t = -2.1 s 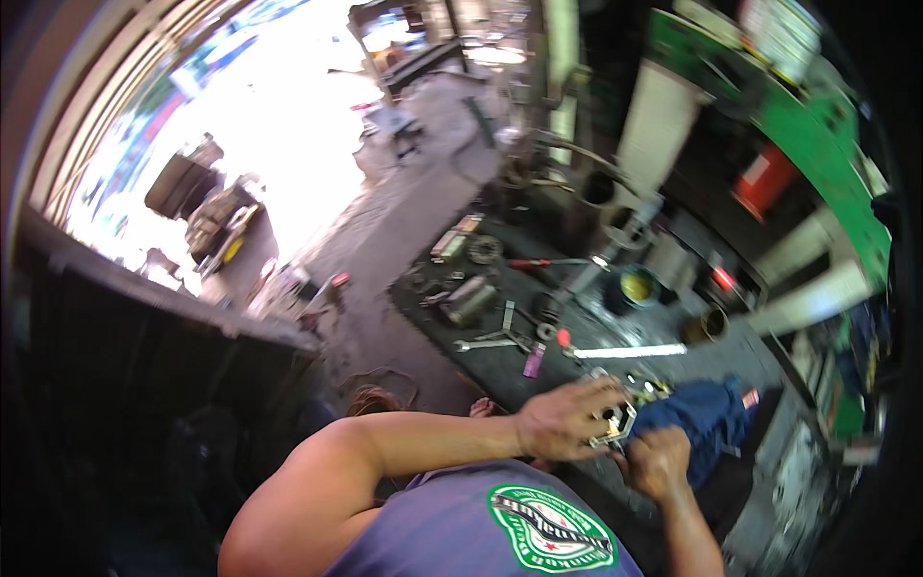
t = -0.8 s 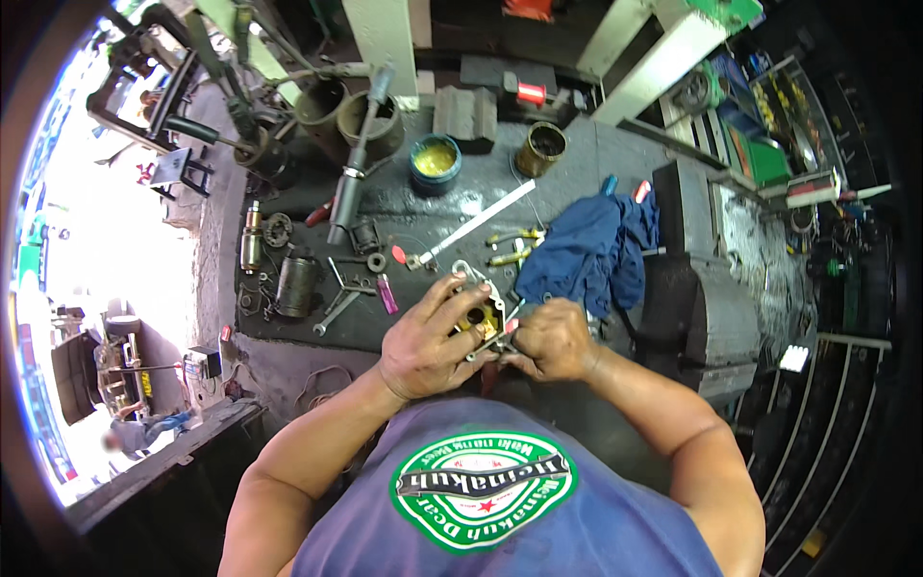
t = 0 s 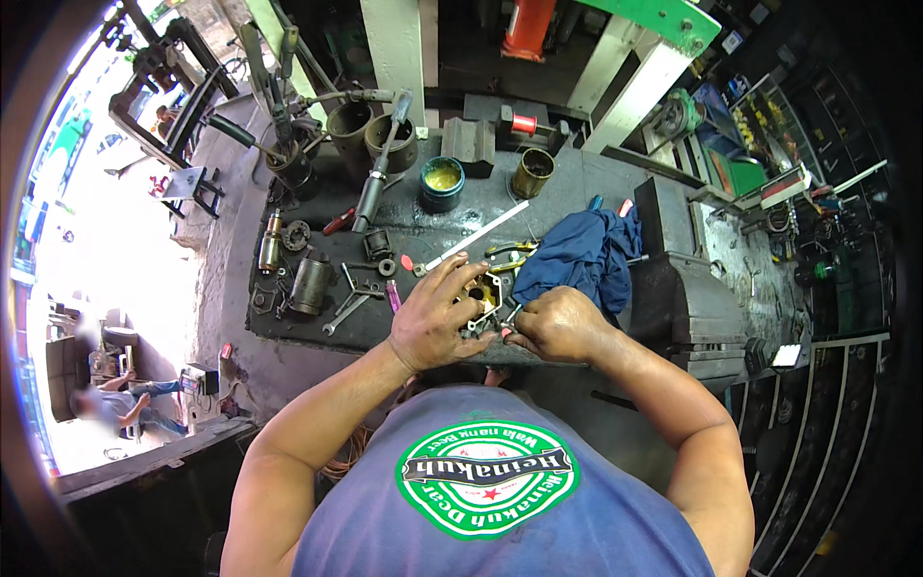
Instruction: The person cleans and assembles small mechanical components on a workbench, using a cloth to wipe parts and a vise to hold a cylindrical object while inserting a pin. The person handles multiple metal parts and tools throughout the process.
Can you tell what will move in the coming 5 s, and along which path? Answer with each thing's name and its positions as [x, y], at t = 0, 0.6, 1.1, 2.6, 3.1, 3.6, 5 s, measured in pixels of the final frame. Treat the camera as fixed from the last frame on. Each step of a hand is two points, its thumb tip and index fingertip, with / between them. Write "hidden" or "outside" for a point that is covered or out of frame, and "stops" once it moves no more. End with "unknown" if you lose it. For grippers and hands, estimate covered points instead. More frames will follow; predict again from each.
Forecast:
cast metal starter motor housing: [477, 299] [479, 301] [476, 301] [471, 320] [480, 309] [468, 309] [467, 310]
blue cloth: [581, 258] [581, 258] [581, 258] [478, 313] [504, 322] [497, 320] [594, 263]
small silver combination wrench: [486, 319] [491, 328] [485, 332] hidden hidden hidden [548, 329]
left hand: [484, 336]/[479, 308] [484, 338]/[478, 316] [484, 341]/[479, 316] [472, 321]/[456, 266] [475, 312]/[461, 256] [464, 323]/[449, 265] [478, 345]/[430, 295]
right hand: [509, 344]/[529, 329] [504, 344]/[528, 334] [500, 347]/[523, 335] [482, 330]/[475, 283] [520, 299]/[501, 280] [509, 280]/[497, 269] [567, 310]/[576, 280]

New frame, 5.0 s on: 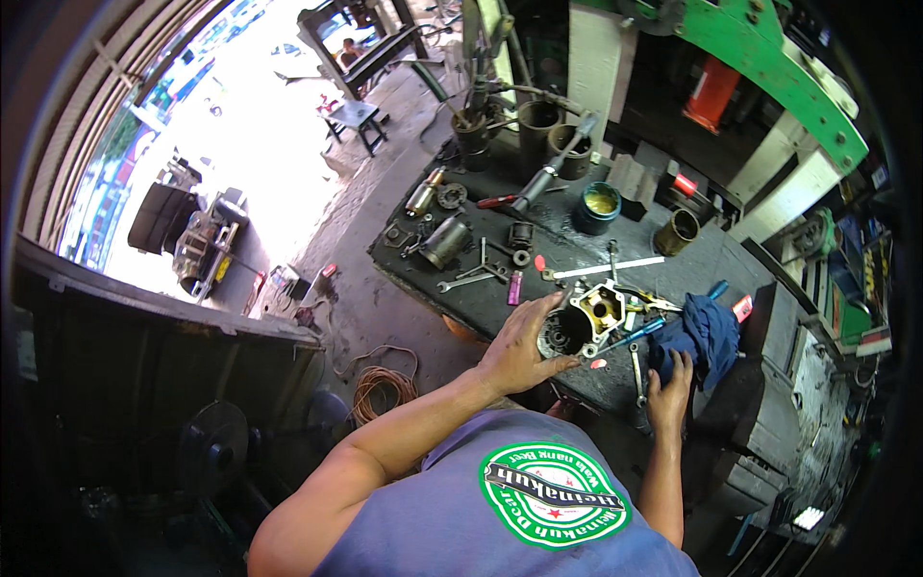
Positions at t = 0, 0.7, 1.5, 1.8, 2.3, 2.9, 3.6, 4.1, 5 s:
cylindrical metal plunger with pin: hidden [416, 248] [416, 248] [422, 252] [378, 227] [638, 346] [609, 312] [613, 315] [621, 321]
gray domed metal cover: [394, 237] [394, 237] [394, 237] [394, 237] [394, 237] [394, 237] [394, 237] [397, 234] [463, 226]
left hand: [570, 358]/[552, 294] [414, 215]/[417, 195] [444, 307]/[454, 292] [417, 262]/[414, 249] [393, 240]/[394, 232] [565, 355]/[585, 286] [432, 296]/[432, 270] [385, 244]/[383, 226] [441, 223]/[456, 202]
right hand: [655, 373]/[676, 349] [620, 404]/[639, 391] [542, 484]/[553, 484] [547, 470]/[557, 473] [555, 443]/[559, 456] [642, 359]/[654, 334] [610, 336]/[622, 302] [626, 333]/[635, 325] [638, 377]/[664, 343]

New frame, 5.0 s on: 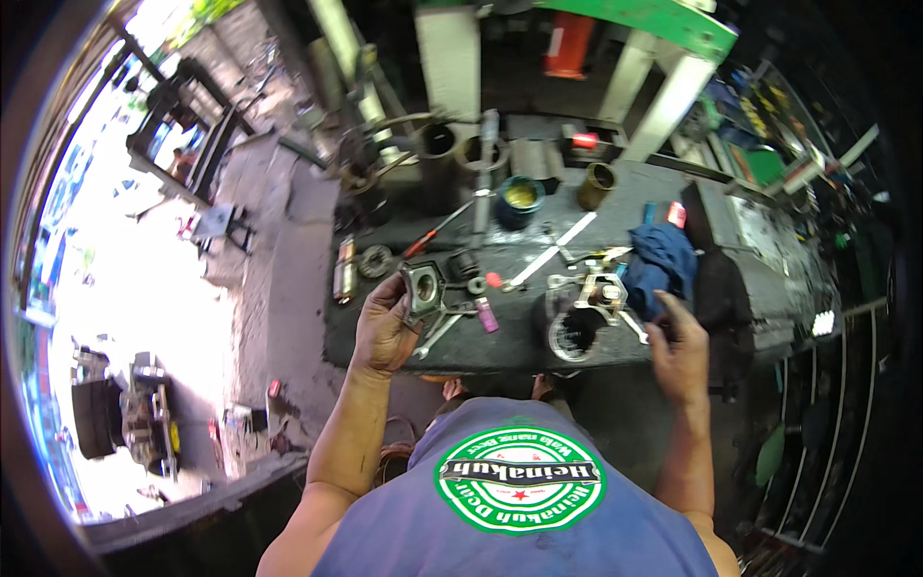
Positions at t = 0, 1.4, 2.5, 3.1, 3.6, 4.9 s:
gray domed metal cover: [423, 290] [606, 293] [594, 291] [609, 292] [611, 284] [591, 288]
left hand: [404, 300]/[406, 271] [368, 325]/[364, 316] [595, 309]/[599, 263] [600, 308]/[606, 268] [604, 303]/[611, 262] [581, 305]/[591, 264]
right hand: [651, 327]/[658, 290] [651, 304]/[652, 275] [621, 327]/[623, 312] [624, 327]/[626, 325] [618, 314]/[633, 314] [602, 320]/[614, 317]

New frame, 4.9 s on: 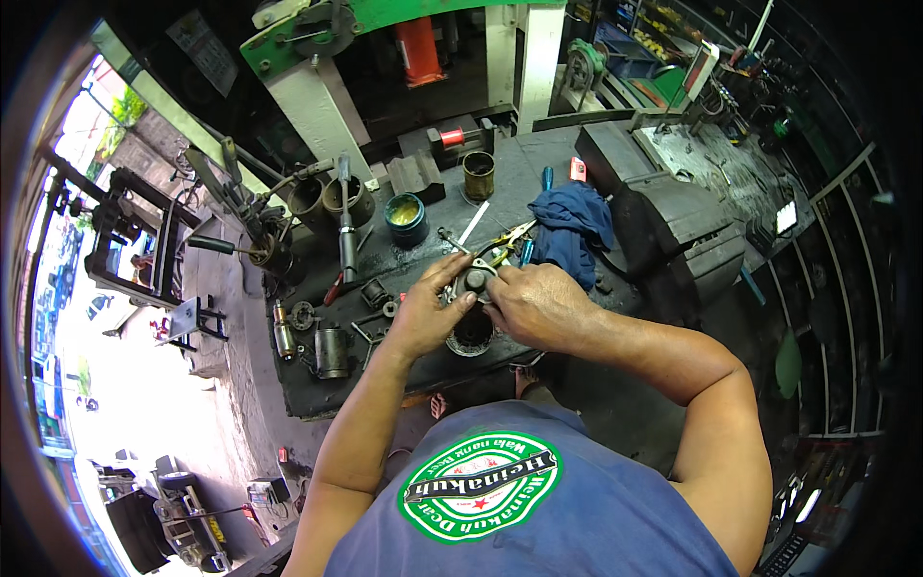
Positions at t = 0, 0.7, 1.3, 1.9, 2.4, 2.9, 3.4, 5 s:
cast metal starter motor housing: [470, 320] [469, 321] [456, 323] [454, 323] [450, 324] [445, 324] [460, 315] [444, 321]
gray domed metal cover: [476, 280] [475, 281] [460, 280] [459, 279] [456, 279] [455, 276] [460, 278] [451, 278]
left hand: [471, 299]/[470, 256] [469, 300]/[467, 258] [455, 299]/[453, 257] [457, 296]/[448, 255] stops
right hand: [492, 308]/[506, 300] [489, 312]/[502, 303] [483, 316]/[493, 313] [472, 314]/[490, 309] [474, 316]/[491, 311] [468, 307]/[484, 304] [537, 254]/[549, 265] [470, 315]/[472, 294]

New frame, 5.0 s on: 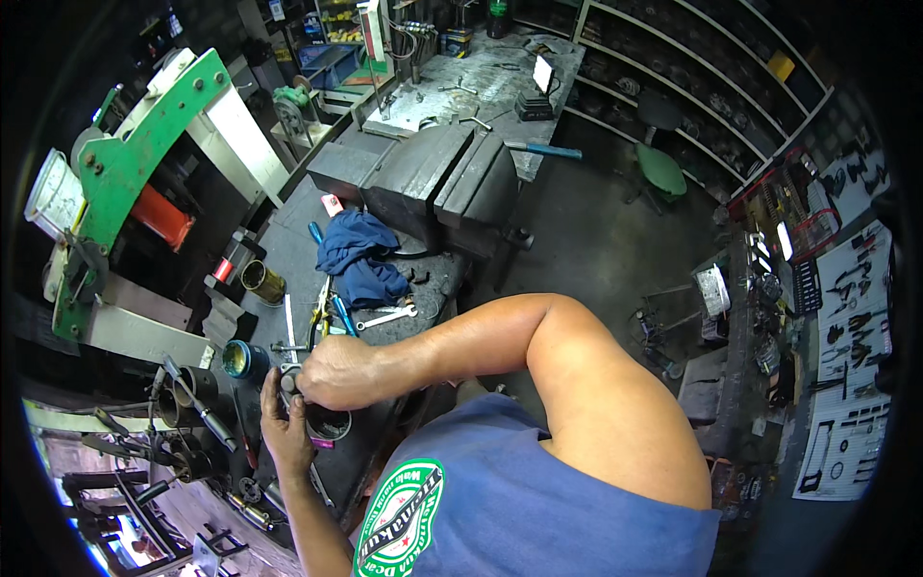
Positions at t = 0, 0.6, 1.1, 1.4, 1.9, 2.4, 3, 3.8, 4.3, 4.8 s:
gray domed metal cover: [291, 382] [291, 383] [304, 371] [307, 365] [314, 357] [317, 356] [297, 373] [292, 390] [301, 379] [295, 383]
left hand: [300, 393]/[276, 368] [292, 398]/[265, 375] [332, 502]/[312, 490] [326, 505]/[311, 493] [304, 498]/[295, 492] [343, 516]/[338, 512] [286, 515]/[281, 512] [265, 516]/[256, 520] [293, 425]/[283, 420] [293, 412]/[287, 407]
right hand: [323, 397]/[314, 381] [310, 406]/[280, 364] [316, 394]/[293, 357] [316, 388]/[299, 350] [319, 379]/[307, 335] [326, 378]/[308, 336] [310, 402]/[288, 355] [307, 407]/[282, 370] [310, 399]/[288, 362] [306, 403]/[283, 363]

